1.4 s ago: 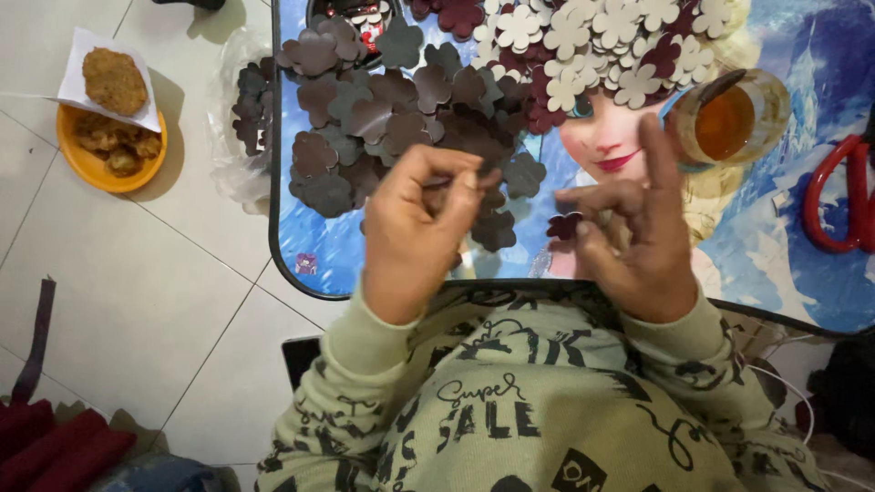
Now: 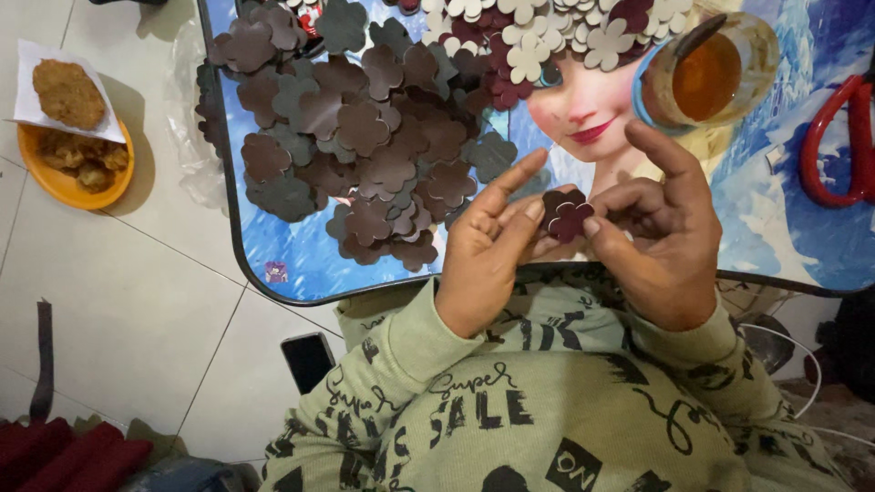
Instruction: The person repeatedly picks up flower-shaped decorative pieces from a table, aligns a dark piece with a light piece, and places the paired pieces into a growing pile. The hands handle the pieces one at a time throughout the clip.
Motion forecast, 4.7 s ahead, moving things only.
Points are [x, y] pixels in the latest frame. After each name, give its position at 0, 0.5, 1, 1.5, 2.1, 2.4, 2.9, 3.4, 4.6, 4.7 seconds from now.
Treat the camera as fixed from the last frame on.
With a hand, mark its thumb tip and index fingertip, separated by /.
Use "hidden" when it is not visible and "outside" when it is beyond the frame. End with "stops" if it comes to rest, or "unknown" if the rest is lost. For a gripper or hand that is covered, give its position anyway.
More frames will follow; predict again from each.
left hand: [535, 208]/[541, 156] [532, 209]/[529, 146] [534, 206]/[512, 141] [558, 218]/[505, 139] [559, 213]/[531, 147] [565, 219]/[536, 153] [568, 220]/[538, 150] [567, 220]/[535, 148] [559, 218]/[526, 146] [549, 205]/[526, 142]
right hand: [594, 225]/[641, 133] [590, 225]/[634, 121] [584, 222]/[641, 125] [586, 222]/[652, 125] [592, 218]/[644, 117] [638, 203]/[662, 116] [597, 218]/[651, 122] stops

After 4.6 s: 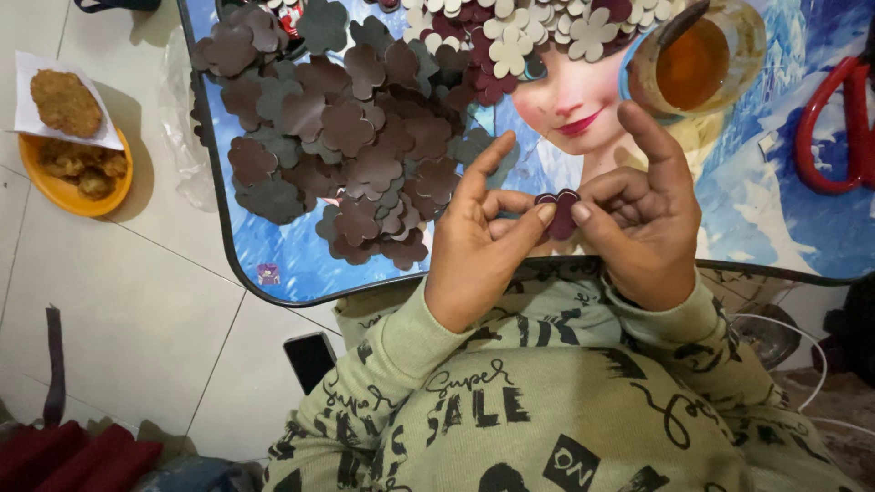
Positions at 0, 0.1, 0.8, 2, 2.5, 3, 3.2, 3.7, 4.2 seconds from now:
white flower piece: hidden hidden hidden hidden [592, 133] [590, 184] [592, 191] [578, 198] [579, 197]
left hand: [542, 213]/[508, 141] [531, 200]/[507, 138] [545, 223]/[494, 117] [551, 43]/[548, 22] [567, 139]/[561, 82] [568, 188]/[559, 127] [568, 199]/[561, 139] [556, 199]/[544, 127] [557, 193]/[536, 121]
right hand: [584, 207]/[634, 113] [583, 208]/[638, 112] [595, 203]/[645, 115] [688, 118]/[748, 66] [694, 146]/[756, 97] [651, 233]/[653, 198] [629, 228]/[608, 201] [610, 222]/[589, 193] [604, 228]/[588, 206]

